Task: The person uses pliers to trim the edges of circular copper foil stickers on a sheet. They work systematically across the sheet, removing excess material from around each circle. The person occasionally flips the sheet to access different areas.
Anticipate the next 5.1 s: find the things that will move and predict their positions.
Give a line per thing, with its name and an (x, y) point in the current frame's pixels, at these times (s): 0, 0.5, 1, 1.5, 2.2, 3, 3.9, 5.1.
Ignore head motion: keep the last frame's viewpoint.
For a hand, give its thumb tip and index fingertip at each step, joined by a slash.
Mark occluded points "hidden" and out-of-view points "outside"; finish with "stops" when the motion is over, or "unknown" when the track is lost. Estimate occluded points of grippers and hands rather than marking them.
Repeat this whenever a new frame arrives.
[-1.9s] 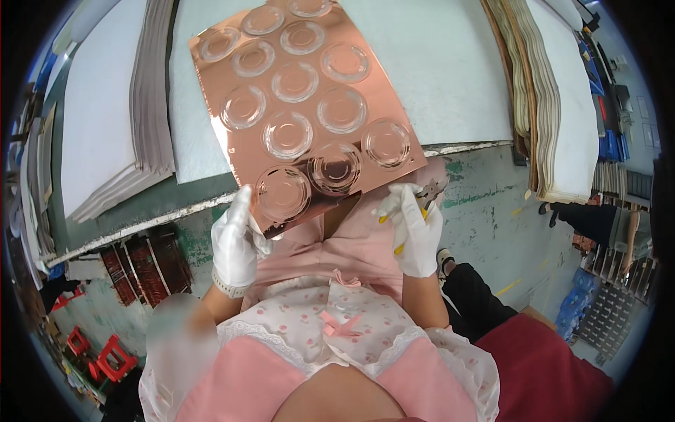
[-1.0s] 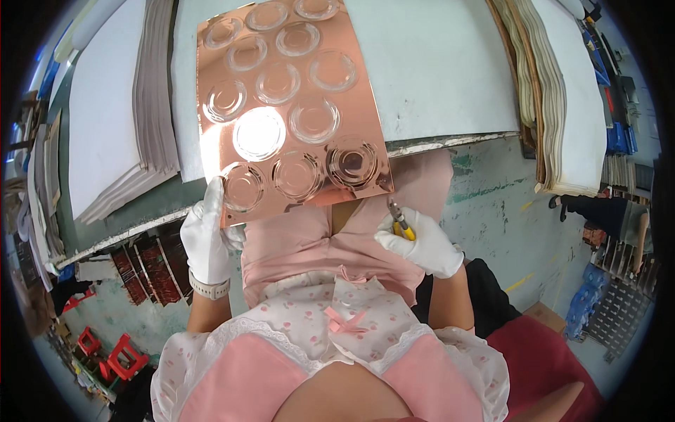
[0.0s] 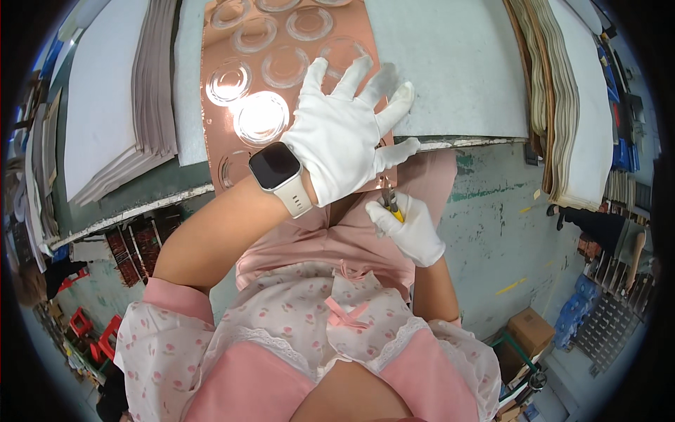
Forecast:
yellow-handled cutting pliers: (391, 204) (393, 201) (390, 204) (388, 201) (393, 204) (376, 205) (441, 184) hidden
copper foil sheet with embossed circles: (292, 84) (292, 84) (292, 84) (292, 84) (292, 84) (292, 84) (281, 66) (92, 68)
right hand: (371, 208)/(375, 212) (372, 210)/(388, 219) (367, 215)/(384, 218) (364, 207)/(376, 210) (368, 215)/(379, 213) (354, 213)/(364, 215) (406, 167)/(409, 177) unknown

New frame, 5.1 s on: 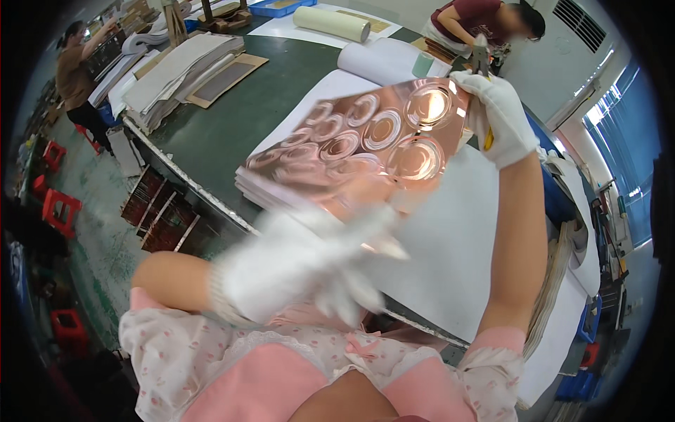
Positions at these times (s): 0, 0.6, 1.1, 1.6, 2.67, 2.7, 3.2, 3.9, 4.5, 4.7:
yellow-handled cutting pliers: (482, 90) (438, 172) (461, 69) (443, 206) (498, 363) (498, 375) outside outside (546, 403) (558, 386)
copper foil sheet with embossed circles: (359, 142) (329, 173) (350, 123) (346, 137) (378, 142) stops
white paper separator sheet: (559, 327) (559, 327) (559, 327) (559, 327) (559, 327) (559, 327) (545, 352) (540, 348) (581, 230) (571, 201)
left hand: (382, 211)/(387, 251) (257, 134)/(241, 138) (265, 119)/(260, 127) (335, 224)/(347, 207) (371, 261)/(387, 250) (400, 277)/(416, 268) (531, 350)/(544, 341) (538, 337)/(539, 340) (582, 189)/(574, 185) (563, 155)/(552, 148)
right hand: (467, 72)/(457, 84) (426, 158)/(429, 169) (442, 77)/(445, 87) (430, 207)/(425, 214) (480, 361)/(484, 351) (480, 372)/(485, 362) outside/(471, 418) outside/(510, 421) (548, 398)/(544, 395) (561, 381)/(557, 380)

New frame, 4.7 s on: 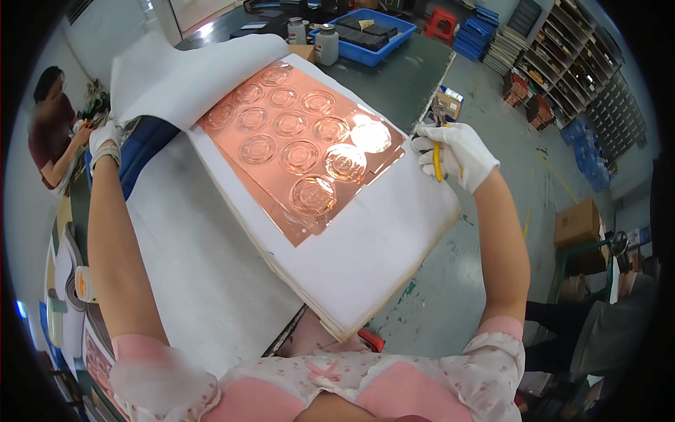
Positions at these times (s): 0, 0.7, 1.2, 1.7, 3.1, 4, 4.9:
yellow-handled cutting pliers: (438, 137) (421, 123) (405, 113) (453, 144) (302, 374) (304, 386) (303, 387)
copper foil sheet with embossed circles: (299, 141) (299, 141) (299, 134) (312, 177) (214, 353) (214, 356) (211, 360)
white paper separator sheet: (190, 76) (210, 70) (210, 70) (210, 70) hidden hidden hidden
left hand: (113, 118)/(111, 129) (246, 203)/(263, 195) (250, 194)/(270, 189) (265, 230)/(278, 239) (261, 384)/(275, 374) (261, 386)/(275, 373) (261, 385)/(285, 387)
right hand: (429, 131)/(425, 138) (407, 123)/(413, 130) (392, 121)/(403, 126) (427, 156)/(435, 160) (302, 392)/(308, 380) (298, 400)/(320, 388) (293, 396)/(306, 393)

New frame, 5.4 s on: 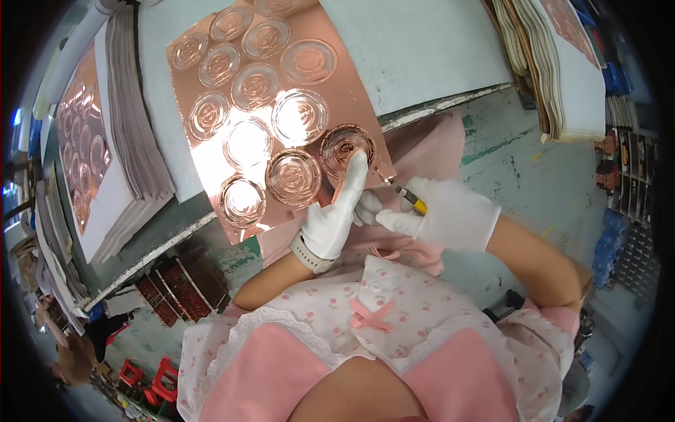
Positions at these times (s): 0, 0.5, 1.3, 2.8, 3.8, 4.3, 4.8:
yellow-handled cutting pliers: (408, 196) (408, 194) (401, 185) (364, 254) (327, 221) stops
copper foil sheet with embossed circles: (269, 105) (270, 103) (271, 92) (288, 95) (281, 97) stops
left hand: (357, 166)/(373, 178) (358, 169)/(361, 159) (359, 151)/(373, 163) (252, 179)/(298, 184) (284, 174)/(300, 209) (279, 171)/(298, 215) (281, 172)/(296, 216)
right hand: (391, 219)/(416, 207) (384, 210)/(392, 205) (382, 193)/(391, 200) (350, 275)/(346, 269) (308, 248)/(331, 227) (311, 252)/(336, 227) (311, 240)/(334, 222)

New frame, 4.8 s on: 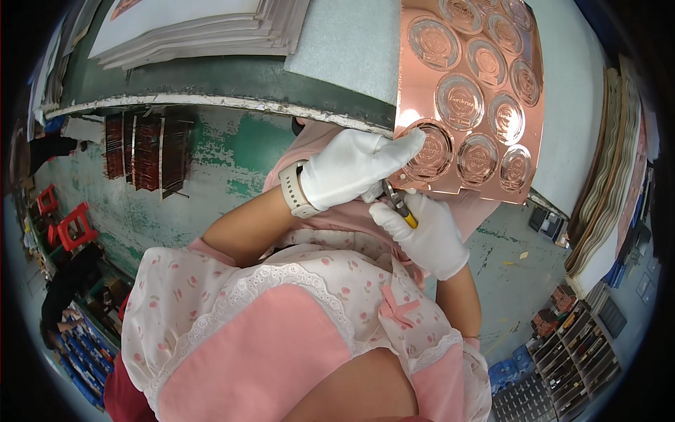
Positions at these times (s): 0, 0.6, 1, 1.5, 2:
yellow-handled cutting pliers: (399, 205) (393, 204) (390, 200) (376, 196) (408, 224)
left hand: (417, 139)/(386, 183) (409, 157)/(400, 168) (426, 231)/(418, 218) (409, 227)/(417, 206) (389, 161)/(382, 187)
right hand: (376, 213)/(392, 208) (367, 208)/(380, 210) (378, 220)/(377, 201) (367, 219)/(366, 199) (411, 238)/(391, 229)

